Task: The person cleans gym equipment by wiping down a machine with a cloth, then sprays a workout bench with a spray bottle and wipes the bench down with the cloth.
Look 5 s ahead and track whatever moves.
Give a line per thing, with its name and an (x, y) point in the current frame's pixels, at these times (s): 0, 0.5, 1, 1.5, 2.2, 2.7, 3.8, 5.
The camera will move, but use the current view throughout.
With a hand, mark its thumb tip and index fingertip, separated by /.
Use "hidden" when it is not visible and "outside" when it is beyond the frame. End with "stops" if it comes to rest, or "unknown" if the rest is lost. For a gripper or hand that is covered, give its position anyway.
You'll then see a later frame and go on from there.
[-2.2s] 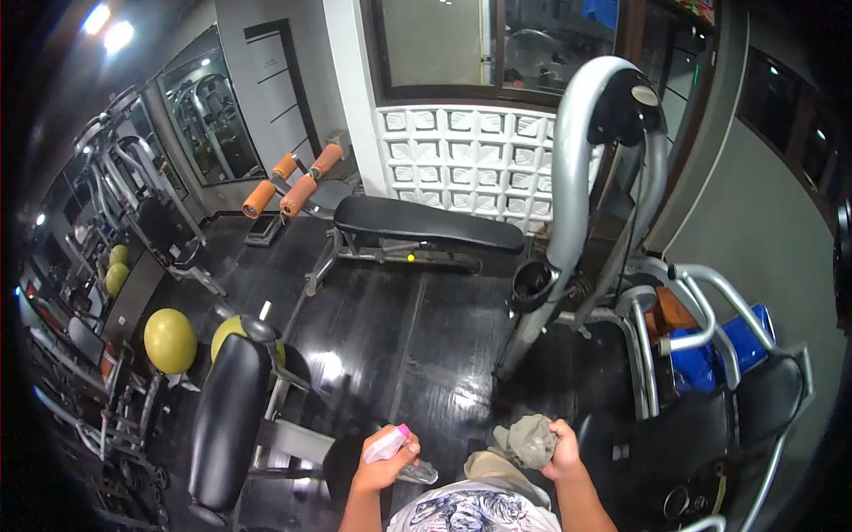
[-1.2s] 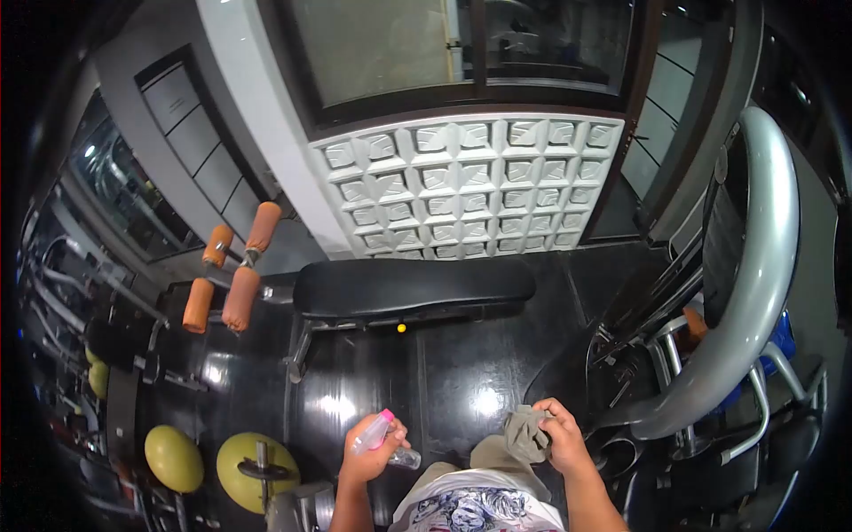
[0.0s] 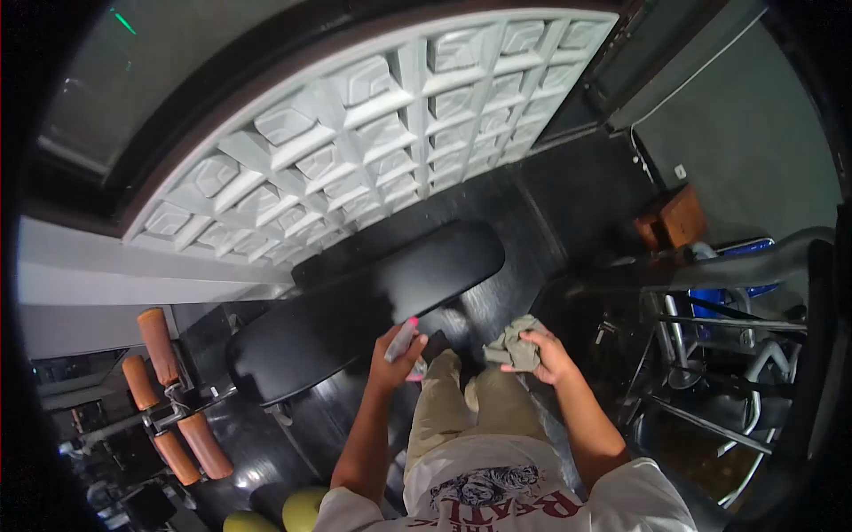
clear spray bottle with pink nozzle: (409, 354) (424, 298) (405, 291) (397, 292) stops
grey-green cloth: (516, 344) (502, 338) (499, 309) (477, 255) (461, 265) (504, 247) (465, 267) (479, 227)
left hand: (425, 339)/(417, 341) (439, 283)/(432, 285) (419, 276)/(420, 274) (402, 268)/(401, 272) stops
right hand: (524, 335)/(515, 324) (502, 330)/(502, 327) (496, 307)/(504, 304) (471, 258)/(481, 253) (458, 277)/(464, 259) (502, 257)/(506, 240) (467, 281)/(464, 262) (475, 234)/(480, 222)

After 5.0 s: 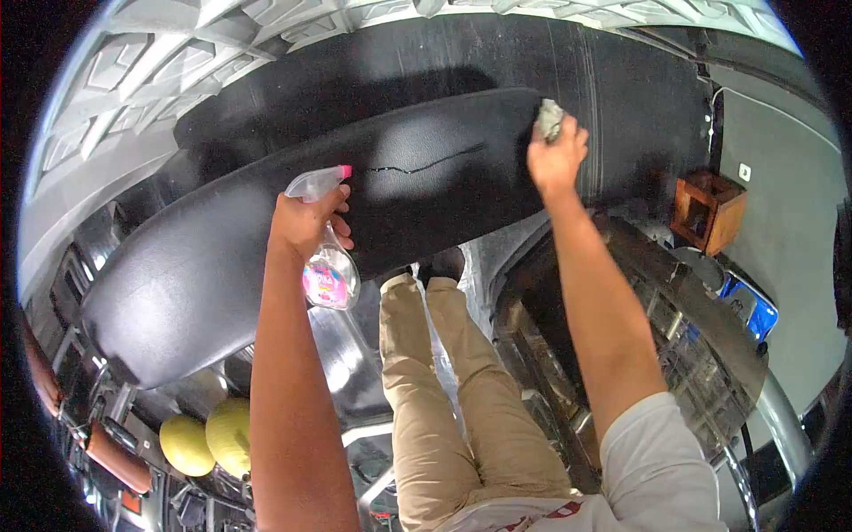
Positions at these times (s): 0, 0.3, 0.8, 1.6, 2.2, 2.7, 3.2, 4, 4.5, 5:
clear spray bottle with pink nozzle: (325, 247) (326, 246) (326, 246) (324, 246) (321, 261) (269, 302) (266, 297) stops
grey-green cloth: (550, 121) (437, 193) (510, 114) (573, 138) (565, 152) (558, 158) (497, 186) (550, 112) (551, 100) (554, 170)
left hand: (345, 188)/(341, 192) (346, 186)/(340, 193) (347, 193)/(340, 203) (347, 196)/(338, 202) (348, 217)/(342, 213) (280, 248)/(275, 237) (279, 240)/(277, 239) (252, 223)/(270, 241) (249, 223)/(270, 232) (251, 221)/(270, 233)
right hand: (536, 131)/(557, 114) (455, 208)/(432, 193) (497, 129)/(514, 102) (565, 145)/(580, 131) (553, 163)/(574, 142) (546, 172)/(568, 154) (496, 203)/(502, 170) (545, 125)/(560, 105) (555, 120)/(558, 94) (552, 191)/(555, 169)

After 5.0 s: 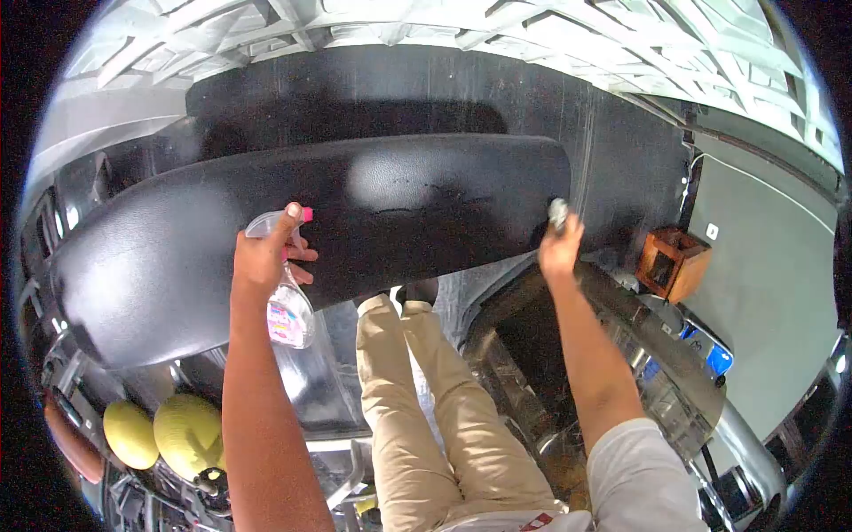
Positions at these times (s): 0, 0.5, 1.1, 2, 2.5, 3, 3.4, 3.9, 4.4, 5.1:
grey-green cloth: (558, 214) (526, 172) (514, 178) (507, 179) (503, 220) (508, 188) (517, 139) (519, 119) (506, 179) (502, 124)
left hand: (297, 204)/(301, 223) (306, 210)/(303, 223) (308, 214)/(298, 239) (308, 241)/(303, 235) (310, 234)/(301, 223) (316, 224)/(304, 231) stops
right hand: (553, 232)/(559, 213) (525, 190)/(530, 162) (514, 199)/(510, 175) (502, 192)/(513, 171) (499, 233)/(508, 209) (502, 200)/(516, 178) (513, 151)/(524, 131) (512, 129)/(526, 120) (502, 191)/(511, 171) (499, 134)/(505, 115)

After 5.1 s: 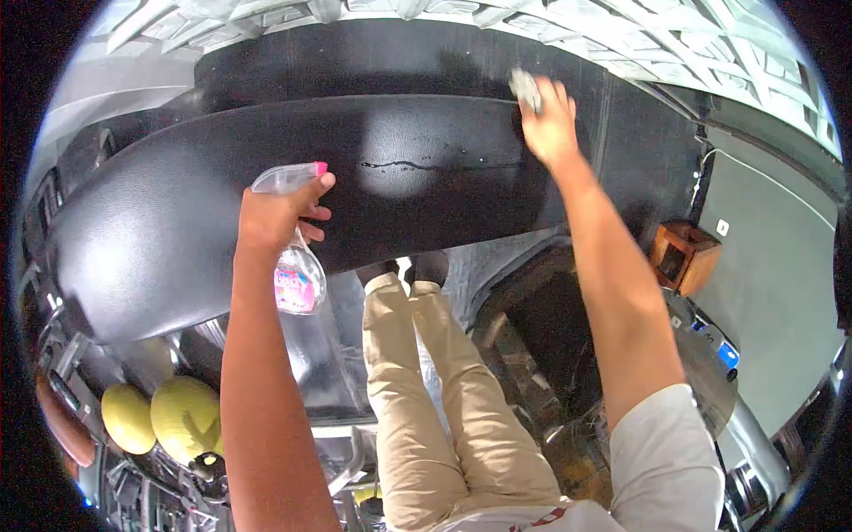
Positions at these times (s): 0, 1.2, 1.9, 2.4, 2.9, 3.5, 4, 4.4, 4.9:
clear spray bottle with pink nozzle: (296, 250) (297, 250) (296, 249) (295, 249) (296, 251) (165, 287) stops
grey-green cloth: (526, 90) (445, 98) (434, 71) (441, 213) (417, 231) (393, 240) (355, 226) (362, 81) (349, 139)
left hand: (329, 176)/(315, 179) (330, 169)/(318, 183) (326, 173)/(313, 195) (326, 172)/(317, 187) (327, 174)/(320, 182) (182, 214)/(182, 228) (174, 209)/(182, 224) stops
right hand: (523, 101)/(530, 82) (452, 112)/(451, 84) (440, 93)/(434, 66) (449, 242)/(428, 225) (411, 253)/(405, 234) (384, 261)/(384, 243) (351, 248)/(348, 232) (354, 86)/(374, 76) (348, 153)/(353, 133)

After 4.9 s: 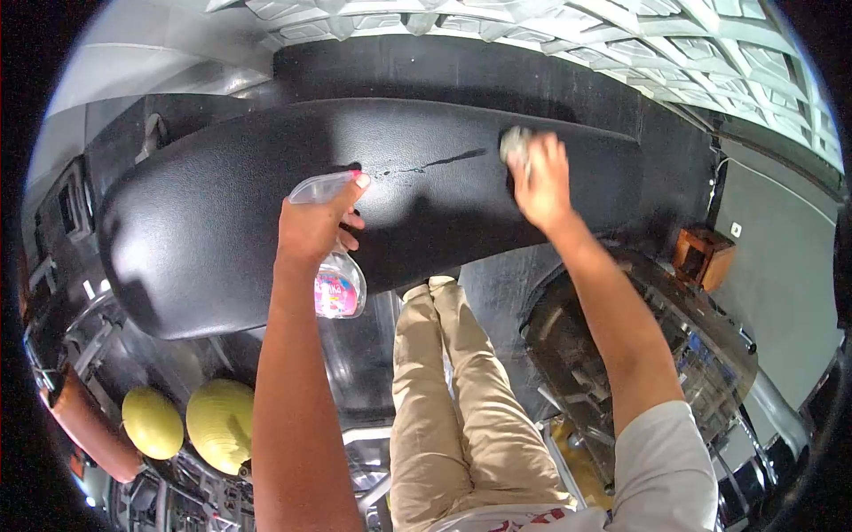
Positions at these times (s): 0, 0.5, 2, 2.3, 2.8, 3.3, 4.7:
clear spray bottle with pink nozzle: (335, 255) (338, 254) (335, 248) (335, 253) (320, 261) (202, 305) (165, 310)
grey-green cloth: (516, 146) (488, 219) (437, 109) (417, 215) (420, 104) (394, 231) (323, 221)
left hand: (365, 174)/(355, 194) (362, 170)/(351, 188) (352, 167)/(347, 188) (353, 174)/(350, 196) (328, 180)/(340, 195) (199, 242)/(208, 251) (163, 230)/(174, 265)
right hand: (515, 157)/(520, 142) (494, 242)/(479, 228) (446, 128)/(437, 115) (412, 246)/(404, 227) (399, 114)/(412, 102) (394, 254)/(389, 240) (329, 243)/(315, 223)

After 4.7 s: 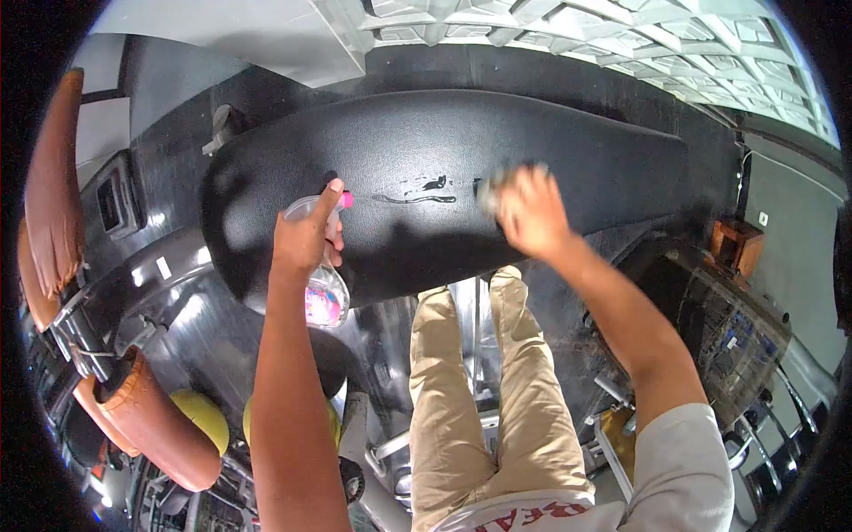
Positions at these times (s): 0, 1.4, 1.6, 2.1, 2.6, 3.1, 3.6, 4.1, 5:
grey-green cloth: (499, 190) (441, 61) (408, 126) (464, 79) (508, 167) (523, 150) (514, 180) (433, 246) (565, 115)
right hand: (501, 209)/(494, 191) (437, 69)/(446, 61) (403, 160)/(406, 141) (458, 91)/(466, 82) (504, 185)/(511, 184) (509, 154)/(523, 149) (508, 194)/(516, 194) (441, 267)/(439, 256) (553, 111)/(565, 120)

